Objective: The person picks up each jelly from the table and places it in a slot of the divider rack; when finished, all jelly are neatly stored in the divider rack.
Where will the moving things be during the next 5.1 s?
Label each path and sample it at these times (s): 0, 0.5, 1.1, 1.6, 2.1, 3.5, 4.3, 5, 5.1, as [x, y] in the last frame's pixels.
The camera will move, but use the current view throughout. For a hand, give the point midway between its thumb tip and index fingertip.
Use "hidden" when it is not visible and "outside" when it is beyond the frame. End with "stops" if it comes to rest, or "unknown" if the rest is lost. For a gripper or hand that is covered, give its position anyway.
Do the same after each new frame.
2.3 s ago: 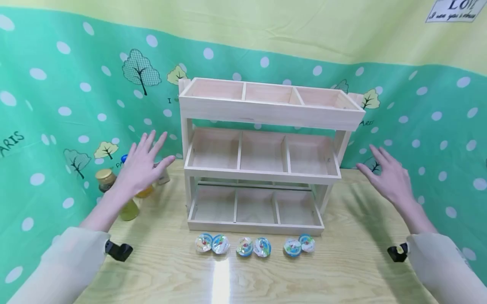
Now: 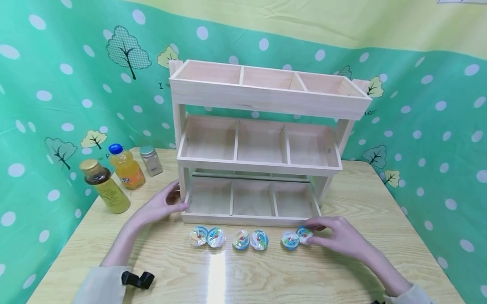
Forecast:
jelly cup with blue lid: [304, 236] [304, 235] [306, 236] [310, 233] [300, 217] [222, 189] [204, 188] stops
right hand: [303, 235] [300, 237] [300, 239] [305, 236] [295, 220] [215, 192] [196, 191] stops

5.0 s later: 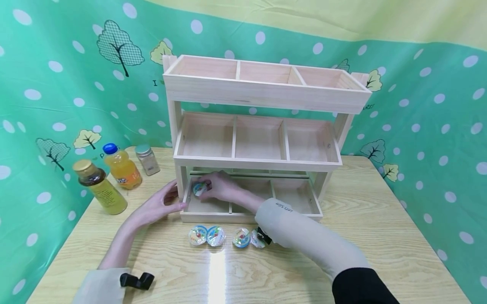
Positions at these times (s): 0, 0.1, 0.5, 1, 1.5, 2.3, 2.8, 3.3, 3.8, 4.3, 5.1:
jelly cup with blue lid: [290, 237] [290, 237] [290, 237] [290, 237] [290, 237] [290, 237] [290, 237] [291, 237] [292, 236] [284, 219] [248, 198]
right hand: [193, 191] [193, 191] [196, 190] [215, 190] [245, 195] [279, 226] [284, 239] [284, 242] [285, 241] [277, 223] [241, 201]

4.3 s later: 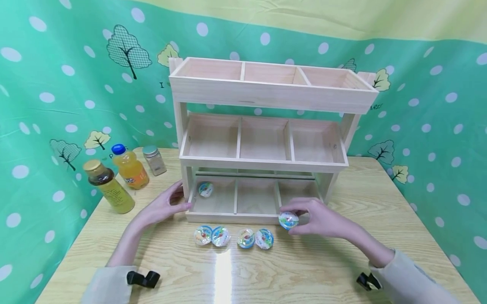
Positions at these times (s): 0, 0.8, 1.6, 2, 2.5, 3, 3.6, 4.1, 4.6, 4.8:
jelly cup with blue lid: [288, 220] [252, 198] [227, 190] [221, 195] [219, 200] stops
right hand: [282, 224] [245, 202] [220, 194] [214, 199] [212, 203] [212, 204] [216, 196] [233, 189] [250, 209] [255, 221]

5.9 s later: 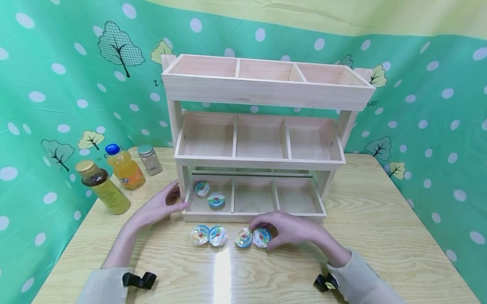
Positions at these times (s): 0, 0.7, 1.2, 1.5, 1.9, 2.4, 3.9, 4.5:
jelly cup with blue lid: [261, 237] [262, 238] [264, 236] [265, 226] [264, 210] [253, 190] [245, 191] [245, 192]
right hand: [255, 243] [257, 244] [258, 242] [258, 232] [256, 214] [246, 194] [237, 194] [236, 193]

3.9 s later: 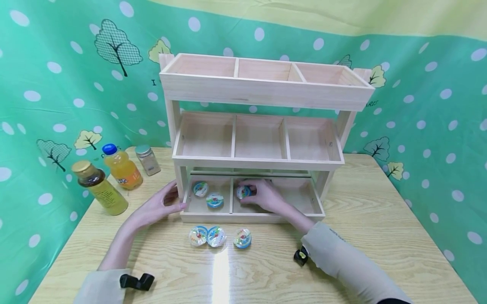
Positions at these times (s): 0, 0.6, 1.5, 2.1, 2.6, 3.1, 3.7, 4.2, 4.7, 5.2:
jelly cup with blue lid: [242, 238] [242, 238] [242, 238] [242, 238] [242, 238] [242, 238] [242, 239] [241, 239] [247, 225] [258, 205]
right hand: [236, 194] [235, 194] [252, 188] [246, 204] [237, 230] [235, 243] [236, 245] [234, 244] [239, 229] [250, 208]

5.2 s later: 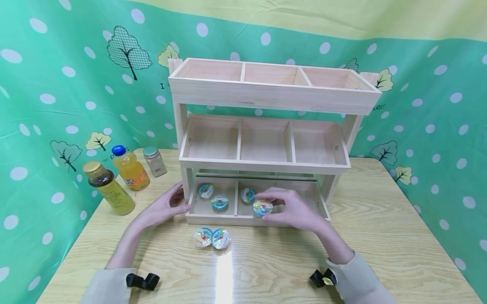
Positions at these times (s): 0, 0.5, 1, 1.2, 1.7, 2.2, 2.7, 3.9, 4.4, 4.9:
jelly cup with blue lid: [263, 208] [267, 198] [266, 200] [265, 201] [263, 206] stops
right hand: [255, 210] [261, 201] [259, 202] [259, 204] [257, 208] [257, 208] [258, 197] [212, 231] [212, 241] [213, 241]

